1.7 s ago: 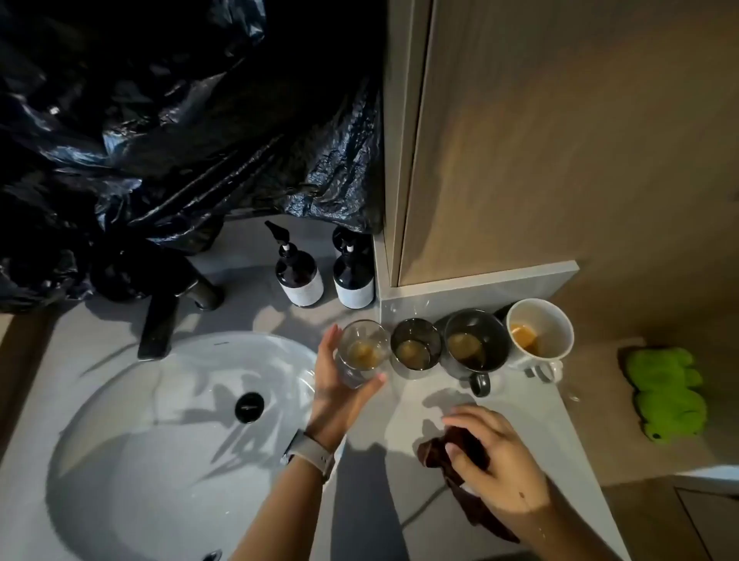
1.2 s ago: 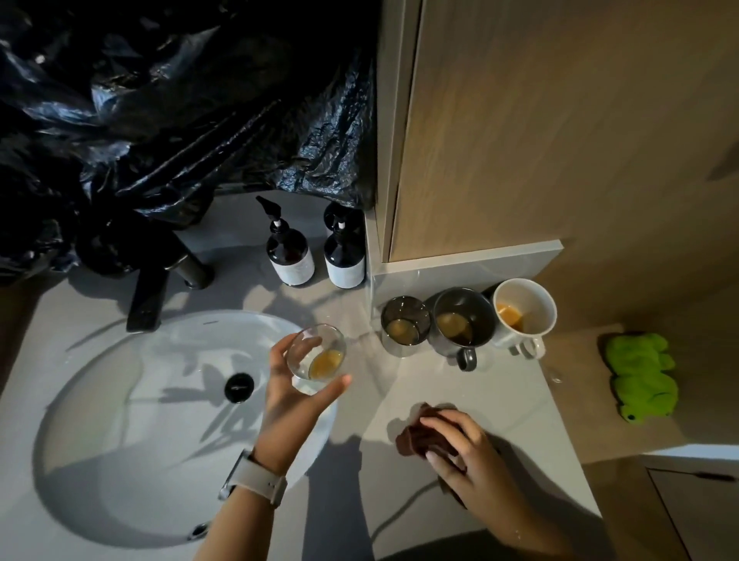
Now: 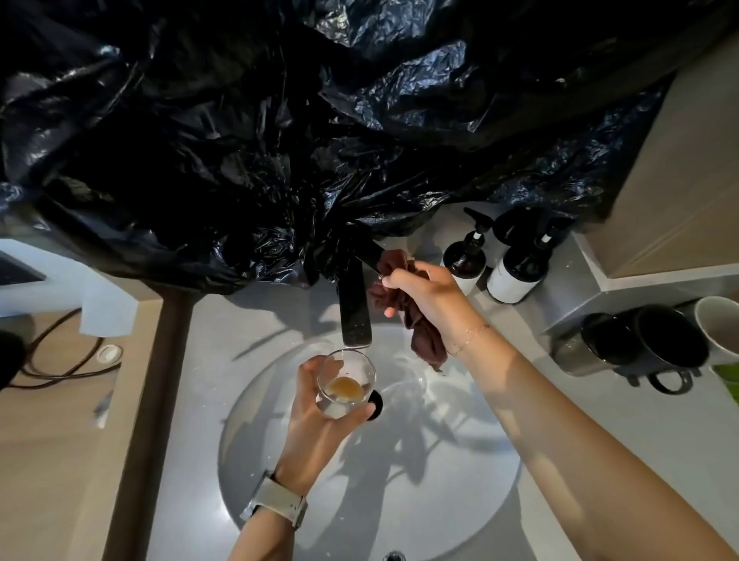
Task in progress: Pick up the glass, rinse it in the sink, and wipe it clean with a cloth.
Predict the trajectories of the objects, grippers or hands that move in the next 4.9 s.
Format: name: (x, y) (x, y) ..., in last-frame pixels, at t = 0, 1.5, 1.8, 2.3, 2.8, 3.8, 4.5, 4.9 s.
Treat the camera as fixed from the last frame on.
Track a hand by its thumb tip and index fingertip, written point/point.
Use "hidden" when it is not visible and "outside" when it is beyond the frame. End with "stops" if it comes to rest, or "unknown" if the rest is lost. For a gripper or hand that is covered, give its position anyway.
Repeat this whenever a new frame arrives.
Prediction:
clear drinking glass: (344, 382) (333, 393) (359, 368) (365, 371) (351, 376) (359, 376) (355, 389) (353, 386)
dark brown cloth: (411, 310) (481, 443) (483, 448) (435, 399) (408, 388) (398, 380) (391, 402) (408, 381)
left hand: (374, 409)/(338, 365) (342, 417)/(328, 371) (379, 385)/(352, 347) (386, 399)/(365, 349) (320, 338)/(350, 350) (339, 347)/(361, 365) (341, 371)/(360, 384) (320, 369)/(343, 383)
right hand: (384, 282)/(384, 286) (470, 406)/(460, 412) (477, 405)/(460, 415) (411, 370)/(416, 395) (373, 369)/(384, 380) (383, 374)/(402, 374) (387, 393)/(388, 402) (405, 366)/(414, 385)

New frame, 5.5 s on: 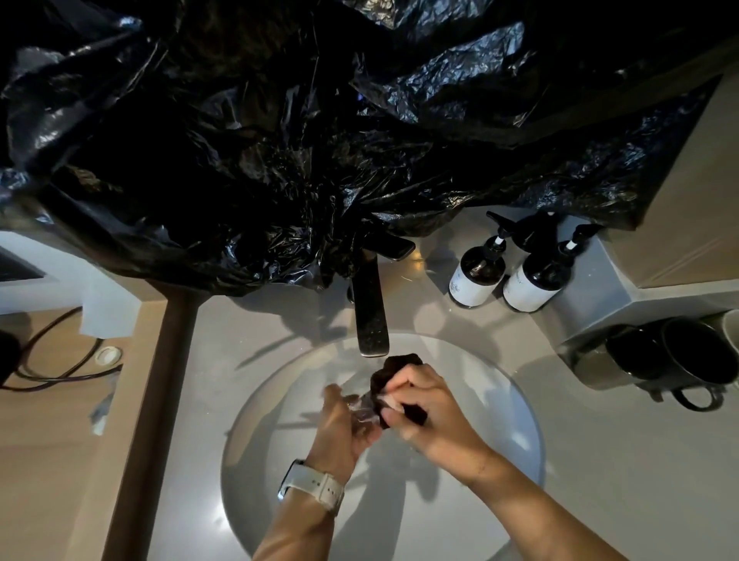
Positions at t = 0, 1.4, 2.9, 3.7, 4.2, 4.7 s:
clear drinking glass: (366, 408) (372, 407) (369, 403) (380, 407) (381, 402) (371, 398)
dark brown cloth: (397, 385) (407, 396) (390, 417) (397, 406) (402, 414) (402, 418)
left hand: (338, 382)/(362, 397) (345, 384)/(371, 401) (348, 365)/(375, 386) (357, 362)/(383, 389) (358, 365)/(373, 371) (351, 369)/(370, 390)
right hand: (381, 404)/(389, 422) (421, 360)/(406, 364) (373, 412)/(359, 404) (383, 408)/(373, 409) (382, 394)/(368, 391) (406, 392)/(396, 407)

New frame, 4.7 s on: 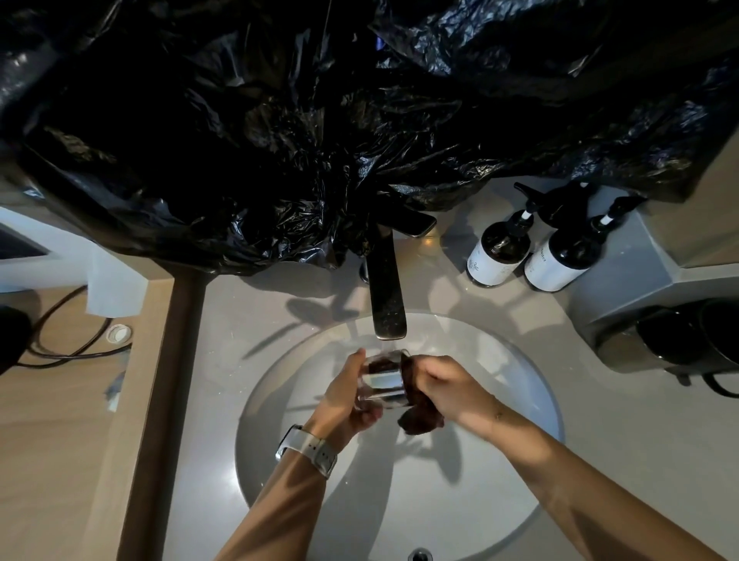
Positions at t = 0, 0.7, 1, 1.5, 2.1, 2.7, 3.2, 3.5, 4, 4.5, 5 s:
clear drinking glass: (385, 379) (389, 382) (382, 389) (379, 391) (378, 384) (374, 380) (378, 380) (375, 380) (376, 377) (366, 367) (363, 373)
dark brown cloth: (417, 400) (418, 377) (416, 381) (410, 383) (401, 382) (399, 374) (403, 382) (402, 377) (400, 375) (391, 381) (387, 374)
left hand: (364, 349)/(383, 371) (366, 359)/(377, 374) (364, 359)/(377, 371) (364, 354)/(374, 363) (361, 347)/(382, 362) (358, 338)/(393, 369) (365, 345)/(384, 357) (360, 341)/(380, 365) (361, 340)/(375, 357) (367, 352)/(369, 352) (349, 334)/(384, 352)
right hand: (421, 374)/(412, 389) (428, 371)/(411, 385) (437, 368)/(408, 377) (396, 390)/(400, 371) (379, 408)/(370, 384) (373, 399)/(366, 370) (380, 382)/(374, 366) (376, 389)/(371, 369) (376, 378)/(371, 367) (373, 353)/(368, 356) (365, 373)/(359, 353)

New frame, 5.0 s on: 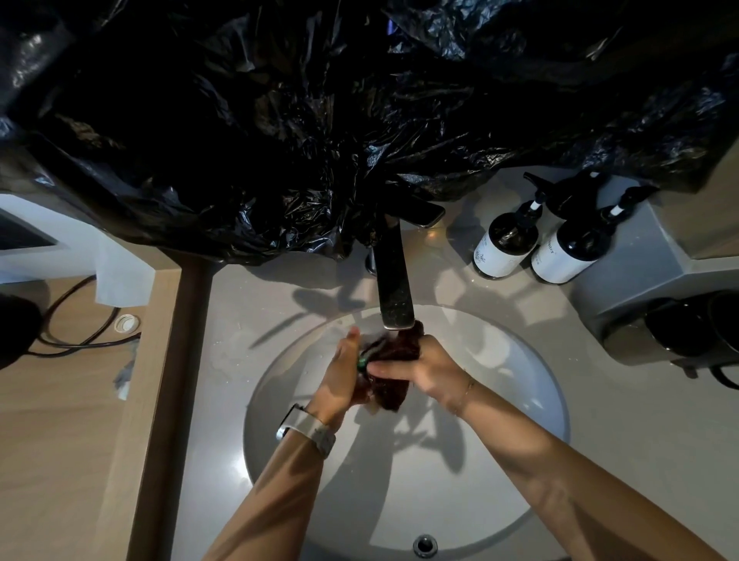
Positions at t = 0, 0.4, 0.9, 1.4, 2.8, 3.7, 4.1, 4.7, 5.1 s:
clear drinking glass: (369, 363) (370, 371) (383, 366) (390, 369) (372, 357) (395, 359) (402, 377) (390, 367) (391, 376)
dark brown cloth: (394, 364) (390, 376) (414, 366) (423, 357) (419, 343) (457, 354) (438, 349) (414, 345) (404, 360)
left hand: (355, 324)/(390, 343) (365, 338)/(389, 359) (367, 337)/(390, 357) (362, 341)/(370, 357) (387, 350)/(377, 342) (357, 345)/(374, 354) (371, 346)/(389, 366) (365, 343)/(383, 361) (368, 351)/(387, 362)
right hand: (371, 363)/(366, 344) (372, 369)/(373, 359) (394, 359)/(397, 363) (421, 353)/(420, 359) (396, 334)/(383, 333) (452, 335)/(448, 349) (419, 346)/(424, 343) (408, 351)/(398, 350) (387, 357)/(383, 353)

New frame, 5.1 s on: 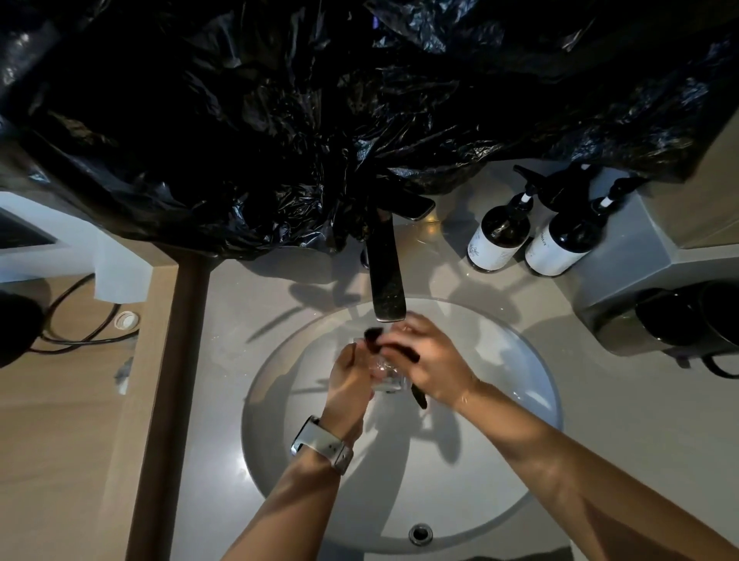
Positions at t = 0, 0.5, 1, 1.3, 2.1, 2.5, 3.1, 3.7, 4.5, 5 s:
clear drinking glass: (386, 369) (386, 373) (374, 371) (390, 374) (380, 369) (388, 348) (379, 361) (386, 378) (395, 371) (387, 357)
dark brown cloth: (398, 353) (410, 350) (386, 362) (429, 366) (419, 375) (421, 373) (425, 362) (399, 373) (403, 350) (409, 362)
left hand: (363, 345)/(382, 355) (361, 341)/(376, 364) (360, 347)/(379, 362) (355, 355)/(366, 375) (349, 355)/(356, 371) (368, 354)/(389, 364) (377, 331)/(388, 338) (372, 339)/(409, 348) (373, 336)/(403, 349) (357, 322)/(389, 331)
right hand: (381, 350)/(378, 346) (395, 338)/(391, 341) (372, 371)/(369, 370) (414, 339)/(409, 341) (400, 362)/(401, 363) (384, 364)/(387, 333) (439, 352)/(435, 326) (388, 366)/(372, 351) (380, 331)/(373, 321) (393, 325)/(390, 315)

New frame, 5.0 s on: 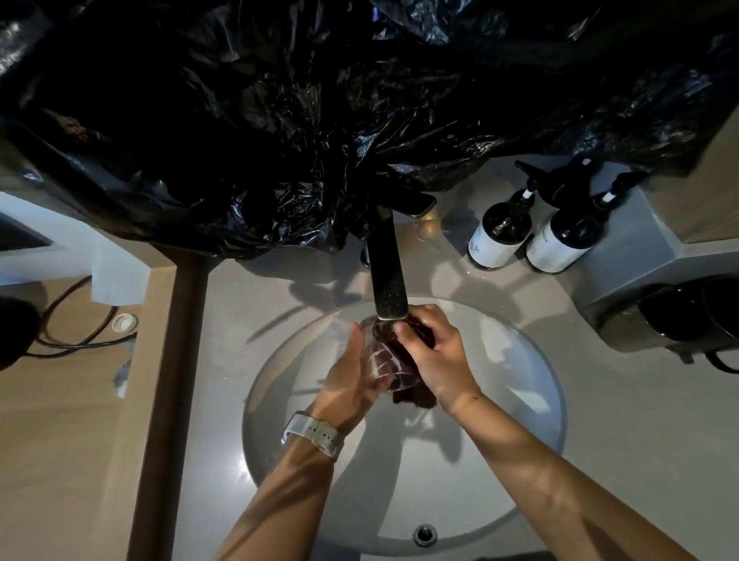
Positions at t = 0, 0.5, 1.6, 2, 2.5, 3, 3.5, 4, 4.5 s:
clear drinking glass: (389, 356) (376, 370) (379, 376) (391, 359) (400, 363) (379, 345) (382, 362) (380, 349) (392, 352)
dark brown cloth: (411, 361) (392, 362) (402, 365) (425, 345) (424, 324) (452, 365) (426, 335) (409, 345) (395, 349)
left hand: (358, 321)/(391, 330) (366, 330)/(401, 343) (366, 333)/(411, 348) (385, 335)/(405, 339) (380, 324)/(416, 328) (355, 322)/(382, 339) (369, 334)/(388, 344) (357, 327)/(383, 334) (373, 323)/(380, 331)
right hand: (394, 323)/(392, 314) (377, 355)/(372, 343) (381, 361)/(380, 348) (418, 315)/(417, 309) (411, 307)/(407, 309) (461, 318)/(448, 330) (455, 305)/(450, 303) (407, 348)/(406, 324) (401, 350)/(383, 337)

